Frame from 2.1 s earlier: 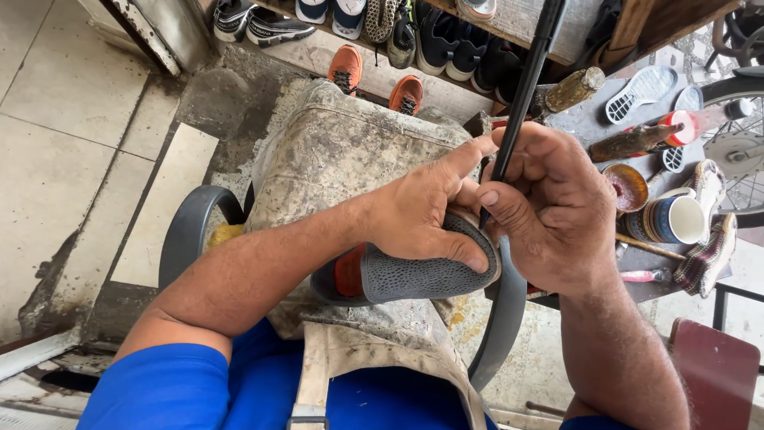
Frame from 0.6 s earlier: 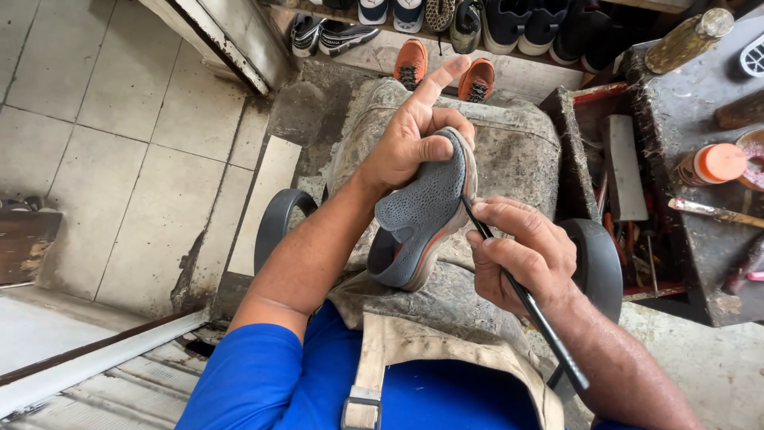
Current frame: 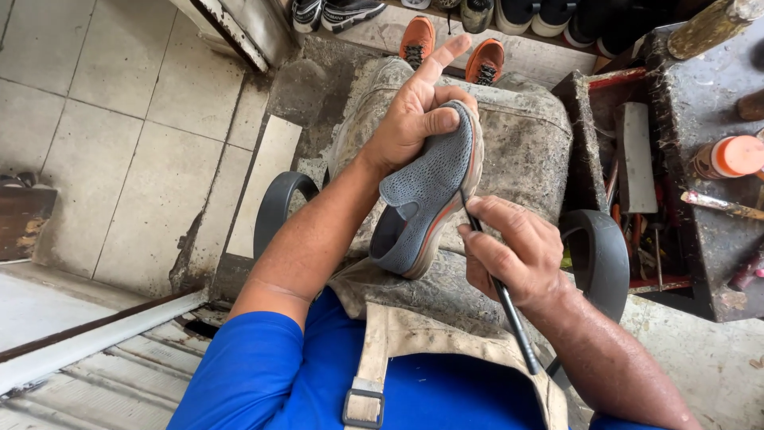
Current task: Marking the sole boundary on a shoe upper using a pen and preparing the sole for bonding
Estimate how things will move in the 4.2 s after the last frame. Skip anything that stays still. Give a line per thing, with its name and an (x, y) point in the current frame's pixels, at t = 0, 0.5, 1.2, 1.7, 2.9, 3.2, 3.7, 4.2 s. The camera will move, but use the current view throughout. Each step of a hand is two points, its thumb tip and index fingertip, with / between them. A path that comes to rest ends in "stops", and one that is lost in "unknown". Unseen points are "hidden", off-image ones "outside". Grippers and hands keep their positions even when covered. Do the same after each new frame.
grey knit shoe upper: (426, 189) (427, 180) (440, 182) (442, 145) (491, 129) (471, 132) (444, 141) (453, 135)
white shoe sole with orange stripe: (460, 203) (462, 195) (473, 198) (475, 149) (518, 143) (507, 139) (508, 141) (504, 132)
long black pen: (501, 290) (462, 318) (661, 119) (479, 160) (510, 162) (513, 151) (513, 156) (513, 160)
left hand: (455, 116)/(466, 39) (456, 110)/(461, 42) (477, 113)/(482, 47) (447, 58)/(424, 31) (464, 193)/(458, 183) (466, 191)/(456, 191) (442, 205)/(435, 200) (469, 225)/(437, 169)
right hand: (468, 231)/(469, 233) (432, 261)/(436, 265) (557, 95)/(585, 105) (453, 193)/(452, 160) (476, 180)/(487, 159) (474, 190)/(478, 166) (476, 205)/(473, 171) (450, 188)/(486, 155)

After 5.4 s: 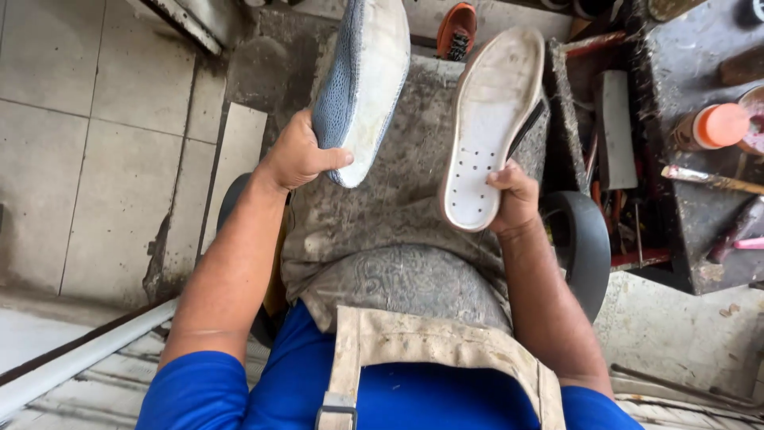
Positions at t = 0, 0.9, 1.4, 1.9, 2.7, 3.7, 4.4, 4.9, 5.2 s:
grey knit shoe upper: (361, 86) outside outside stops
white shoe sole with orange stripe: (489, 129) outside outside outside outside stops
long black pen: (525, 128) outside outside outside outside hidden hidden hidden hidden
left hand: (362, 157)/(355, 133) outside unknown
right hand: (492, 180)/(473, 147) outside outside unknown

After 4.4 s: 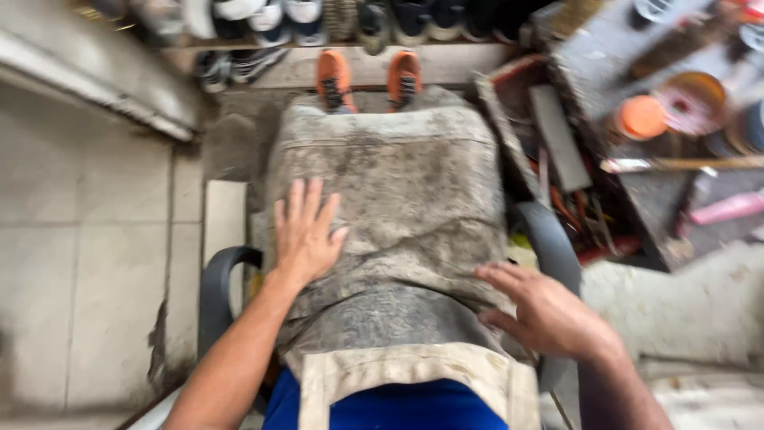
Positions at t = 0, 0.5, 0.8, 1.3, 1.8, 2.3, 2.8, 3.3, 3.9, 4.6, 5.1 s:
small jar with orange lid: (636, 119) (636, 119) (636, 119) (636, 119) (636, 119) (636, 119) (621, 106) (609, 55) stops
orange bowl with pink residue: (691, 104) (691, 104) (691, 104) (691, 104) (691, 104) (691, 104) (691, 104) (691, 104) (691, 104) (634, 114) (631, 116)
right hand: (480, 317)/(473, 270) (654, 258)/(682, 235) (694, 229)/(719, 218) outside (506, 218)/(513, 191) (652, 186)/(678, 169) (611, 116)/(641, 95) (638, 93)/(675, 75) (667, 136)/(675, 130) (610, 151)/(629, 133) (762, 111)/outside

